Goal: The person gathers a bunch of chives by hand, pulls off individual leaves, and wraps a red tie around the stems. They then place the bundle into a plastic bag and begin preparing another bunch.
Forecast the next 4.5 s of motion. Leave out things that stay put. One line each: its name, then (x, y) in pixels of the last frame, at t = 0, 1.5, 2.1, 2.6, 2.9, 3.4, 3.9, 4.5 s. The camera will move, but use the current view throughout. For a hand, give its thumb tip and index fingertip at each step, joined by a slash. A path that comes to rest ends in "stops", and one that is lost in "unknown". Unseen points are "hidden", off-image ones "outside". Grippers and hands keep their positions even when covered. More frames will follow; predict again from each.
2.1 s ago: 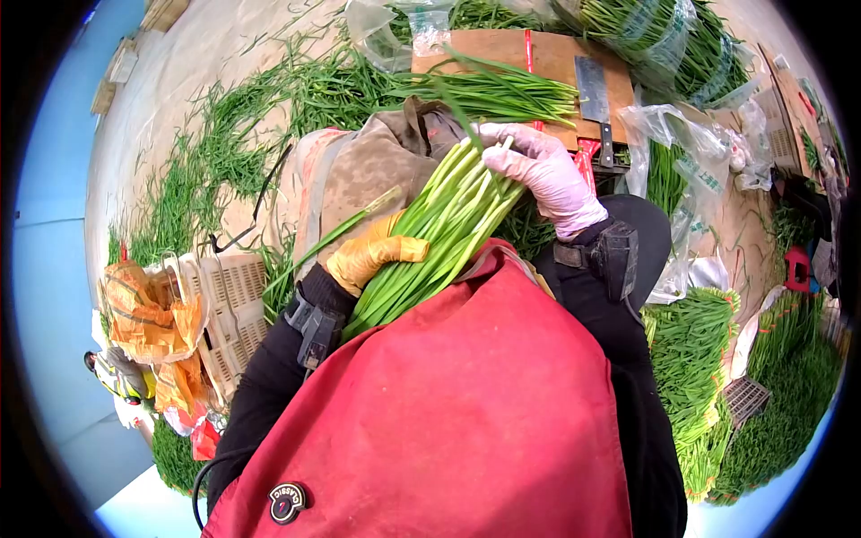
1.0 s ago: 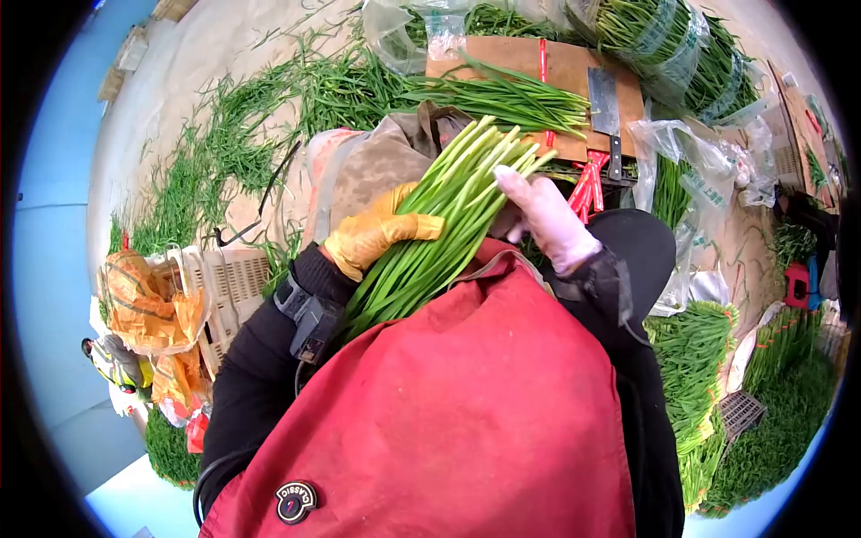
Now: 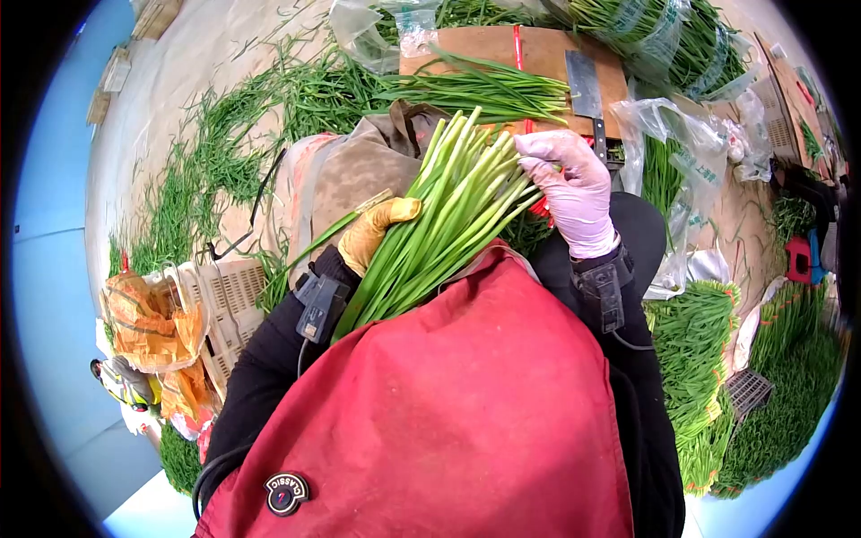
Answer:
bunch of green chives: (437, 222) (399, 236) (404, 222) (399, 236) (394, 241) (399, 238) (399, 233) (409, 233)
left hand: (413, 204)/(450, 201) (385, 230)/(421, 196) (373, 235)/(409, 201) (374, 234)/(401, 212) (374, 237)/(408, 207) (381, 248)/(415, 214) (386, 244)/(409, 218) (375, 220)/(425, 209)
right hand: (533, 158)/(535, 136) (420, 194)/(435, 169) (663, 181)/(659, 146) (506, 154)/(499, 145) (419, 195)/(414, 186) (425, 149)/(434, 135) (427, 145)/(429, 131) (488, 59)/(459, 57)

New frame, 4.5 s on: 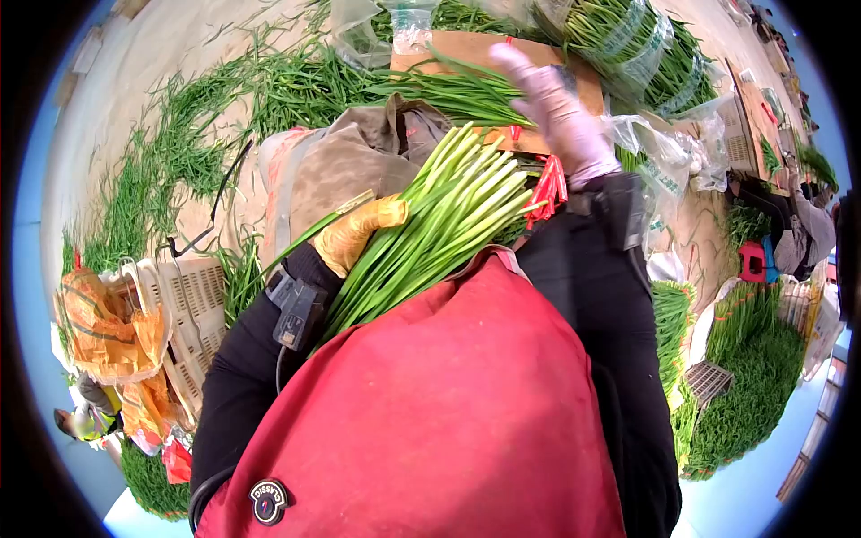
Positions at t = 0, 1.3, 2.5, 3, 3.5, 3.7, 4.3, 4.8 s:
bunch of green chives: (430, 226) (450, 235) (578, 7) (509, 15) (445, 1) outside outside outside
left hand: (404, 210)/(440, 204) (492, 203)/(500, 214) (582, 54)/outside (500, 31)/outside (451, 14)/outside (432, 8)/outside outside (356, 11)/outside
right hand: (531, 69)/(494, 61) (507, 153)/(485, 117) unknown

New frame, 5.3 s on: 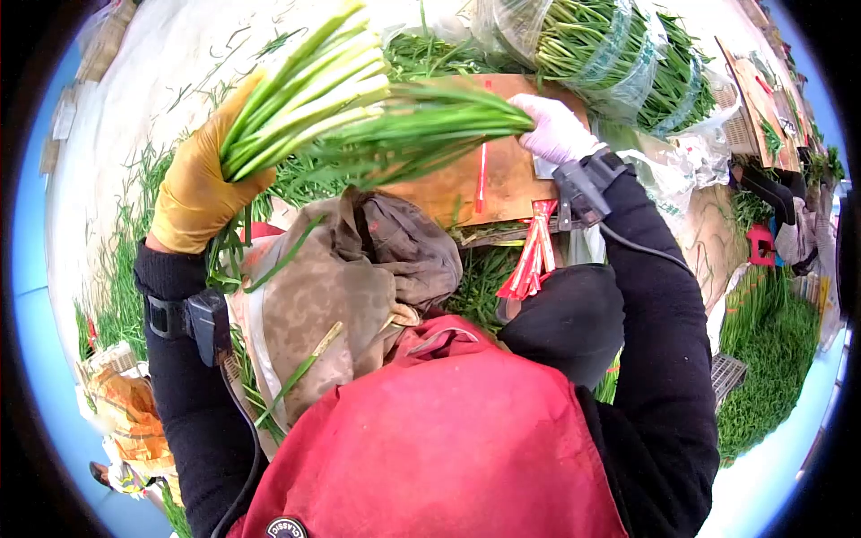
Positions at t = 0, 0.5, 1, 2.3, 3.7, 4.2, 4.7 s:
bunch of green chives: (276, 124) (452, 142) (408, 146) (467, 150) (511, 168) (516, 168) (519, 169)
bunch of green chives: (430, 128) (604, 30) (434, 103) (509, 149) (525, 164) stops
left hand: (269, 168)/(265, 78) (450, 139)/(486, 109) (458, 229)/(485, 173) (503, 184)/(522, 113) (542, 161)/(534, 115) stops
right hand: (521, 131)/(505, 111) (649, 83)/(645, 48) (534, 150)/(518, 125) (537, 133)/(541, 111) (585, 282)/(585, 277) (582, 273)/(590, 264) (584, 274)/(581, 271)

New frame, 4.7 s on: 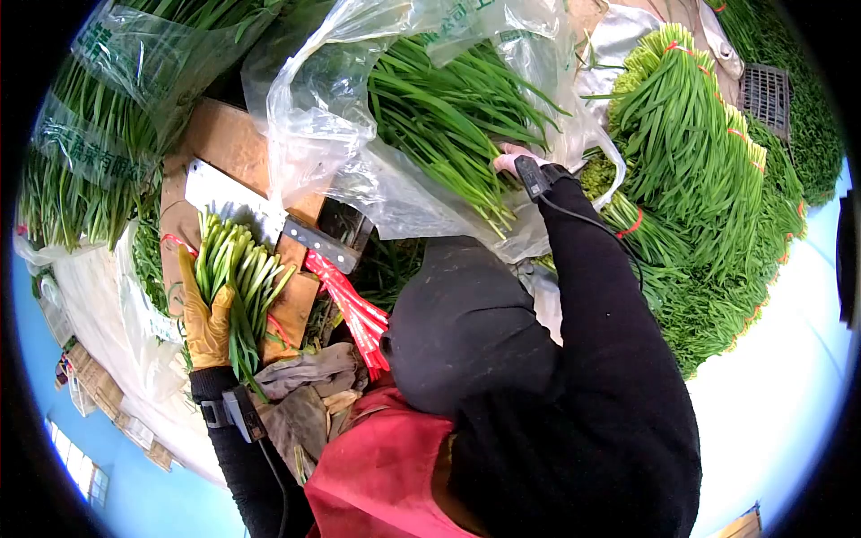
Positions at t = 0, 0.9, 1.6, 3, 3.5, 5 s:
bunch of green chives: (245, 278) (251, 264) (222, 288) stops
bunch of long leafy chives: (447, 121) (436, 123) (440, 146) (392, 180) (380, 203) outside
left hand: (231, 287)/(183, 247) (223, 293)/(174, 253) (446, 240)/(438, 212) (450, 243)/(448, 220) (452, 250)/(437, 240) outside/(444, 524)
right hand: (494, 163)/(496, 151) (479, 164)/(478, 173) (487, 139)/(468, 157) (463, 203)/(445, 181) (447, 217)/(430, 184) (546, 525)/(530, 483)

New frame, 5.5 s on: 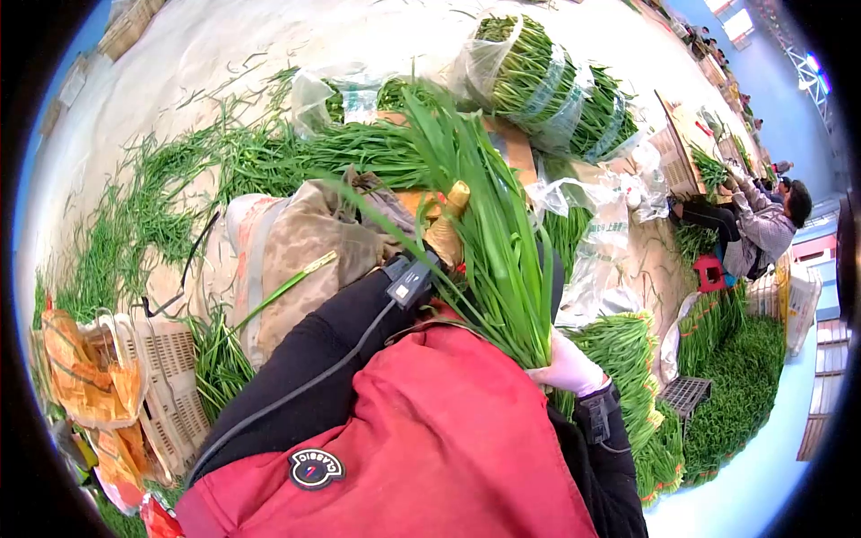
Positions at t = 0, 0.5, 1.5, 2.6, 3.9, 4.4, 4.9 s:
bunch of long leafy chives: (498, 242) (481, 225) (466, 132) (374, 147) (264, 250) (264, 249) (268, 259)
left hand: (458, 186)/(486, 182) (463, 193)/(493, 176) (495, 124)/(501, 93) (416, 196)/(430, 149) (147, 244)/(148, 224) (159, 265)/(160, 237) (158, 260)/(158, 232)
right hand: (520, 377)/(523, 320) (461, 312)/(506, 204) (458, 163)/(455, 122) (493, 214)/(478, 165) (490, 253)/(478, 268) (368, 237)/(349, 215) (360, 272)/(346, 254)

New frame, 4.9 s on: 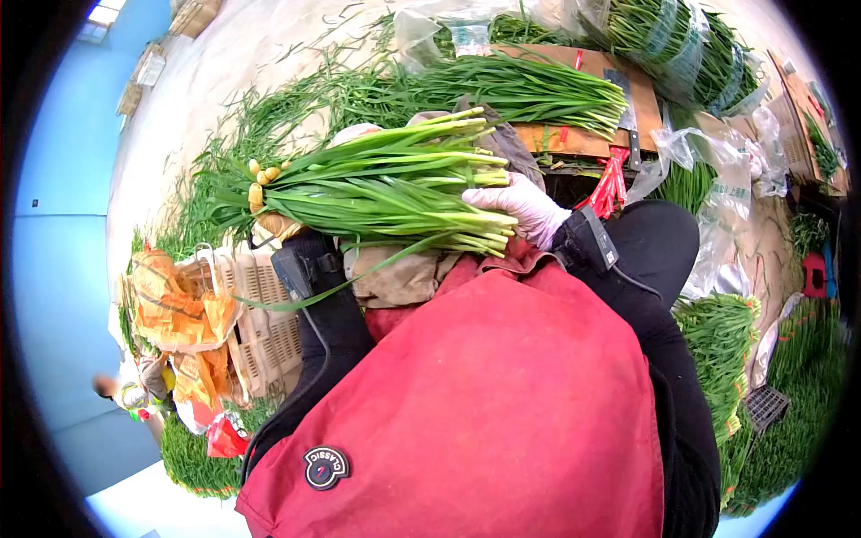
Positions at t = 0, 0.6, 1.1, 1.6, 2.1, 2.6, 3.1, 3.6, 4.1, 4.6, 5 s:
bunch of long leafy chives: (374, 186) (378, 185) (367, 186) (373, 189) (379, 186) (379, 190) (378, 190) (381, 189) (380, 186) (363, 172) (355, 171)
left hand: (253, 189)/(254, 164) (258, 193)/(259, 166) (243, 192)/(237, 156) (251, 194)/(251, 160) (253, 185)/(257, 167) (257, 190)/(255, 153) (256, 189)/(255, 152) (256, 190)/(257, 156) (256, 188)/(255, 160) (245, 180)/(244, 167) (248, 169)/(250, 165)
right hand: (471, 196)/(457, 178) (573, 206)/(555, 201) (447, 171)/(449, 168) (550, 231)/(552, 214) (465, 155)/(443, 121) (566, 181)/(555, 180) (487, 146)/(483, 141) (474, 162)/(457, 150) (539, 156)/(532, 180) (548, 221)/(554, 218) (470, 212)/(432, 191)

